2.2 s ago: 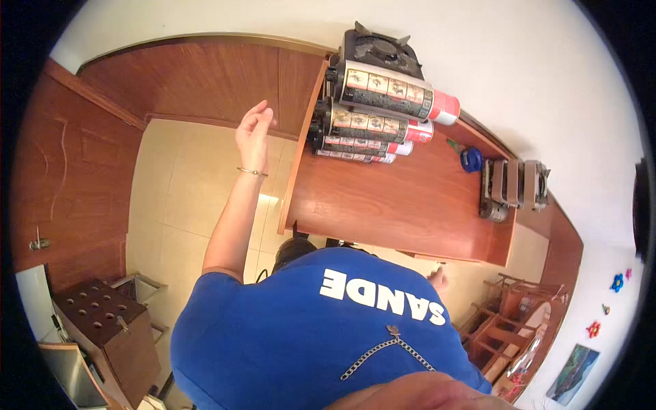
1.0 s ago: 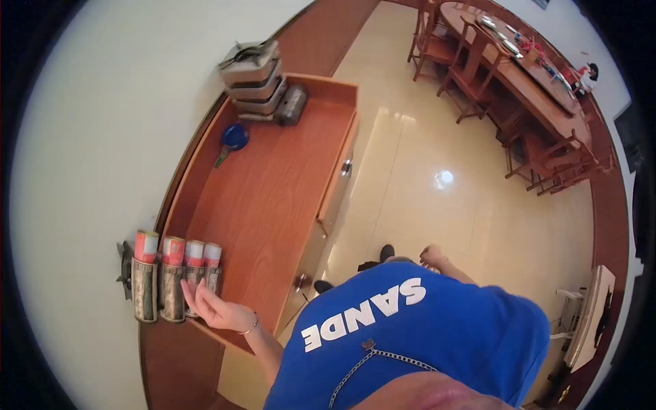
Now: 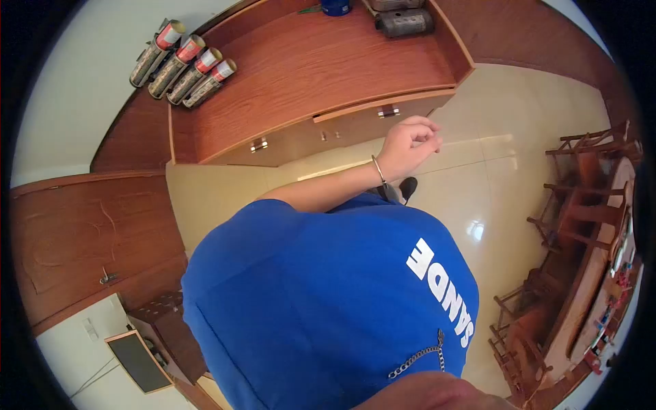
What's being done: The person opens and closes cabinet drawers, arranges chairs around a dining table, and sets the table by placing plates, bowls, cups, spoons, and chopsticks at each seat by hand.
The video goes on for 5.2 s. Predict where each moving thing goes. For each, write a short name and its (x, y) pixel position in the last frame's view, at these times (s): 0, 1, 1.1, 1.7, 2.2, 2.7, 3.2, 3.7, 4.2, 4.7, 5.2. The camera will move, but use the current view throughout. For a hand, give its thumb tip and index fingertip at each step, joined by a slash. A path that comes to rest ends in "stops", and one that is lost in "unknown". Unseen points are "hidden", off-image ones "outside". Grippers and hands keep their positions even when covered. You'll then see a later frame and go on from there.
wooden drawer with plastic bags: (387, 109) (387, 109) (387, 109) (386, 112) (387, 121) (390, 125) (389, 116) stops
left hand: (437, 142)/(436, 146) (353, 220)/(352, 217) (357, 245)/(357, 241) (301, 277)/(303, 273) (275, 225)/(278, 224) (274, 229)/(277, 228) (259, 209)/(263, 209) (223, 217)/(226, 218) (208, 246)/(211, 247) (205, 216)/(209, 216) (205, 173)/(211, 171)
right hand: (443, 242)/(439, 244) (407, 122)/(404, 123) (393, 119)/(390, 122) (391, 118)/(390, 118) (401, 143)/(397, 141) (398, 136)/(395, 133) (391, 118)/(389, 115) (270, 147)/(272, 148) (262, 151)/(264, 148) (261, 152)/(264, 148) (255, 154)/(258, 147)

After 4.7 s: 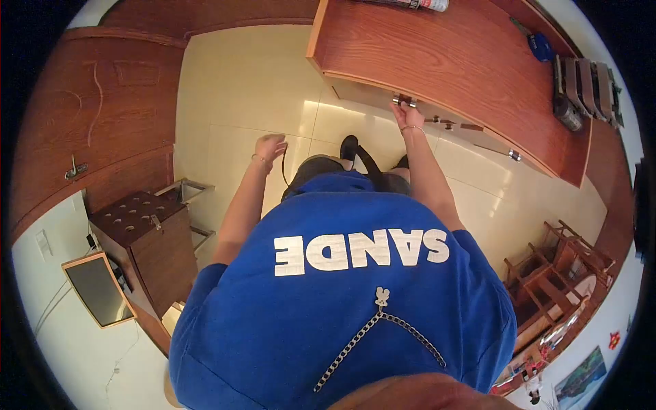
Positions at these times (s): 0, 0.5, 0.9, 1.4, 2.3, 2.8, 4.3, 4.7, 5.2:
wooden drawer with patterned item: (405, 99) (404, 103) (399, 110) (400, 117) (403, 99) stops
wooden cabinet door: (486, 146) (486, 146) (486, 146) (486, 146) (486, 146) hidden (481, 172) (475, 144) (475, 142)
left hand: (282, 136)/(284, 136) (329, 86)/(329, 84) (334, 104)/(334, 103) (331, 115)/(329, 115) (333, 141)/(323, 122) (330, 246)/(322, 244) (343, 267)/(337, 262) (349, 257)/(345, 253) (372, 234)/(367, 229)
right hand: (401, 102)/(404, 99) (403, 104)/(408, 98) (395, 135)/(395, 129) (392, 144)/(394, 138) (426, 129)/(423, 131) (447, 136)/(455, 130) (455, 193)/(453, 194) (450, 144)/(449, 144) (449, 128)/(449, 128)

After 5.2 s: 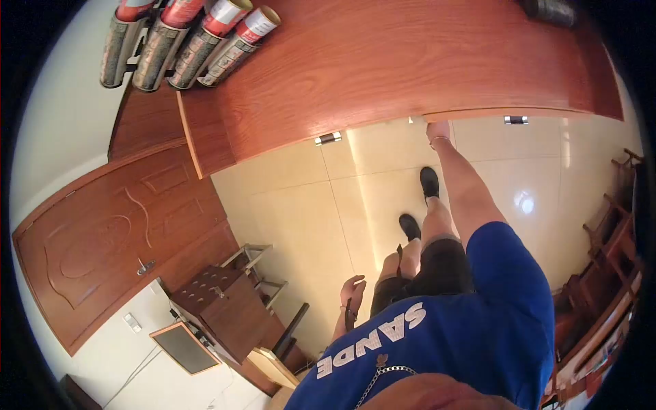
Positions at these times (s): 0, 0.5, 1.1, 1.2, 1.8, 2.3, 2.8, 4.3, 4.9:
left hand: (363, 282)/(361, 276) (334, 274)/(332, 259) (375, 257)/(378, 254) (353, 245)/(350, 244) (442, 294)/(438, 286) (504, 282)/(498, 276) (597, 230)/(593, 219) unknown
right hand: (428, 120)/(430, 120) (467, 224)/(467, 229) (437, 331)/(436, 332) (431, 355)/(430, 354) (476, 353)/(475, 350) (511, 334)/(510, 330) (542, 302)/(540, 300) (616, 253)/(614, 251) unknown

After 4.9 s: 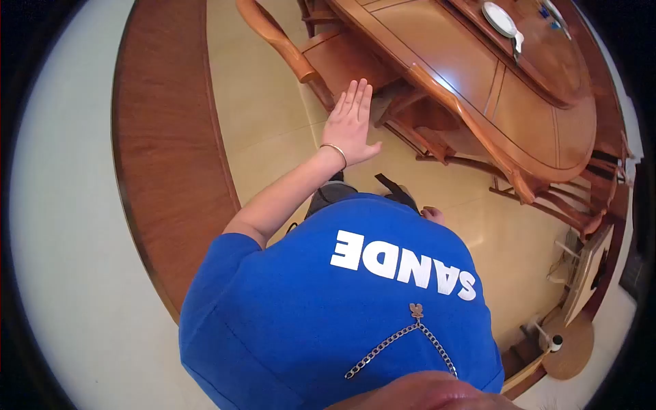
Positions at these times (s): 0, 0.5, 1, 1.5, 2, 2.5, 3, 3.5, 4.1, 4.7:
wooden dining chair: (441, 133) (441, 133) (441, 133) (441, 133) (423, 133) (427, 137) (426, 136) (426, 139) (421, 153) (414, 160)
left hand: (380, 139)/(366, 85) (398, 117)/(377, 97) (350, 153)/(346, 147) (352, 170)/(346, 164) (388, 101)/(362, 94) (418, 85)/(416, 89) (416, 87)/(407, 87) (402, 96)/(404, 99) (393, 110)/(394, 116) (388, 132)/(388, 134)
right hand: (425, 210)/(424, 208) (458, 206)/(455, 206) (466, 197)/(463, 197) (464, 188)/(461, 188) (491, 165)/(476, 161) (480, 155)/(471, 156) (474, 159)/(473, 162) (474, 169)/(474, 171) (466, 184)/(460, 183) (460, 196)/(453, 197)

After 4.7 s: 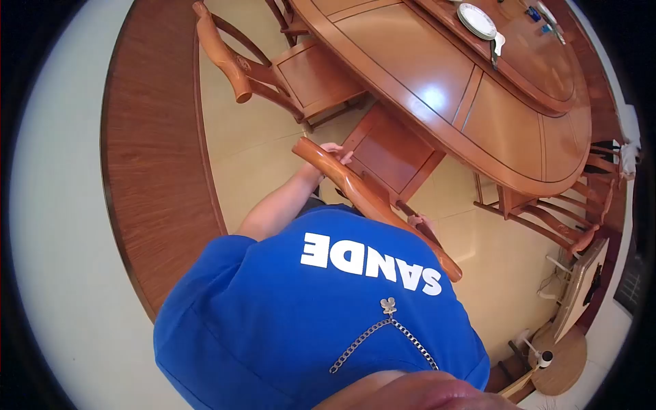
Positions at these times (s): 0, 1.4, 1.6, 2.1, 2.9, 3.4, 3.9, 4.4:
wooden dining chair: (381, 174) (364, 145) stops
wooden dining chair: (297, 80) (297, 80) (297, 80) (286, 78) (285, 91) (287, 82) stops
wooden dining chair: (287, 20) (287, 20) (287, 20) (287, 20) (287, 20) (287, 20) (287, 20) outside
left hand: (335, 148)/(336, 151) (200, 71)/(209, 78) (208, 34)/(222, 38) (223, 21)/(237, 27) (205, 33)/(214, 37) (177, 23)/(183, 27) outside outside
right hand: (421, 213)/(413, 214) (311, 136)/(305, 147) (302, 111)/(288, 122) (285, 94)/(282, 98) (266, 110)/(261, 110) (232, 81)/(230, 85) (227, 17)/(230, 25) (256, 5)/(255, 5)

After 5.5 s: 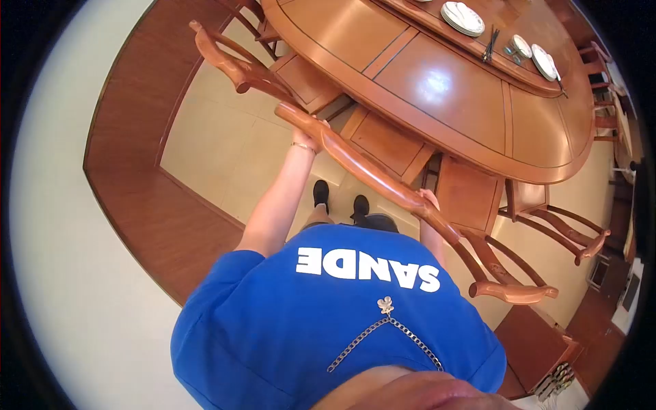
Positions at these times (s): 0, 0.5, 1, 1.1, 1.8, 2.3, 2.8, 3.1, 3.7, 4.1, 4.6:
wooden dining chair: (282, 77) (282, 77) (282, 77) (282, 77) (270, 71) (270, 72) (262, 80) (258, 79) (270, 84) stops
left hand: (303, 114)/(310, 118) (296, 131)/(309, 135) (189, 136)/(203, 138) (184, 129)/(198, 130) (195, 47)/(206, 48) (215, 30)/(218, 33) (201, 45)/(202, 47) (199, 49)/(200, 52) (192, 69)/(201, 73) (189, 101)/(193, 104) (192, 115)/(194, 117)
right hand: (425, 188)/(422, 194) (430, 202)/(423, 198) (317, 157)/(310, 161) (302, 146)/(298, 150) (273, 79)/(266, 83) (279, 86)/(275, 87) (257, 99)/(252, 103) (241, 101)/(236, 103) (260, 149)/(257, 149) (267, 173)/(267, 175) (286, 202)/(286, 204)

